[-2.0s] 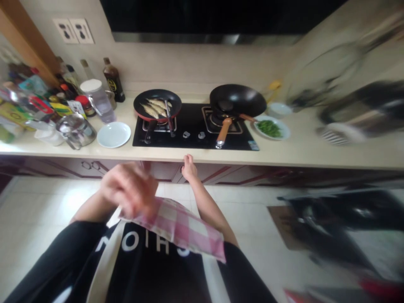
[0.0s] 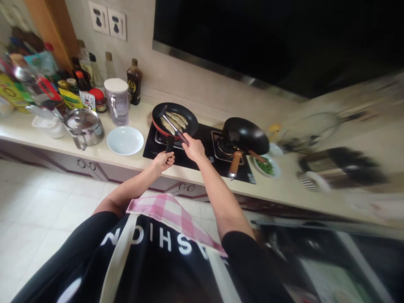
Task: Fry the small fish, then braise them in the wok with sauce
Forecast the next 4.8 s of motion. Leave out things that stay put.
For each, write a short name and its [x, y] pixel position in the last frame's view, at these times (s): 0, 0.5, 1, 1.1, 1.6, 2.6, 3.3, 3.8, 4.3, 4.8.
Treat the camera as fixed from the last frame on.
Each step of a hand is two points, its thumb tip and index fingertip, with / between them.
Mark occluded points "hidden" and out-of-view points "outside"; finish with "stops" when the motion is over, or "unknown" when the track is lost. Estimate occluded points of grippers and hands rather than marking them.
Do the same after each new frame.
black spatula with steel shaft: [174, 125] [177, 124] [181, 123] [180, 123] [181, 122] [205, 129] [200, 134] [206, 136] [210, 129] [211, 126]
right hand: [184, 144]/[183, 134] [194, 146]/[192, 135] [199, 146]/[197, 135] [197, 147]/[194, 136] [193, 142]/[191, 131] [213, 154]/[213, 144] [197, 154]/[195, 150] [202, 157]/[200, 152] [200, 148]/[199, 144] [200, 141]/[200, 137]

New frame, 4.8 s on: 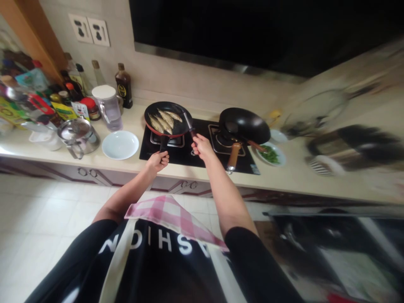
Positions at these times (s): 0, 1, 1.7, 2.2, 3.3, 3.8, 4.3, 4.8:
black spatula with steel shaft: [189, 124] [190, 128] [189, 129] [196, 125] [186, 129] [182, 132] [176, 137] [177, 131]
right hand: [194, 138]/[194, 134] [198, 143]/[198, 144] [195, 145]/[198, 147] [201, 140]/[202, 142] [193, 146]/[194, 148] [192, 152]/[191, 152] [188, 158]/[187, 154] [186, 153]/[185, 144]

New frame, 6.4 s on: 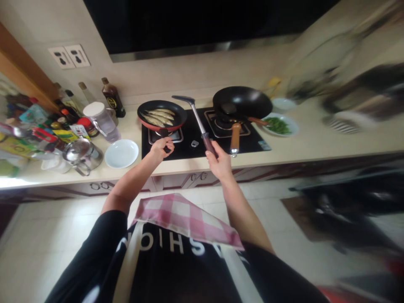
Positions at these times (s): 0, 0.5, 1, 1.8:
left hand: [173, 140]/[167, 140] [171, 146]/[165, 146] [170, 150]/[164, 150] [170, 152]/[164, 152]
right hand: [207, 151]/[210, 140] [206, 152]/[209, 141] [202, 152]/[204, 143] [199, 151]/[201, 143]

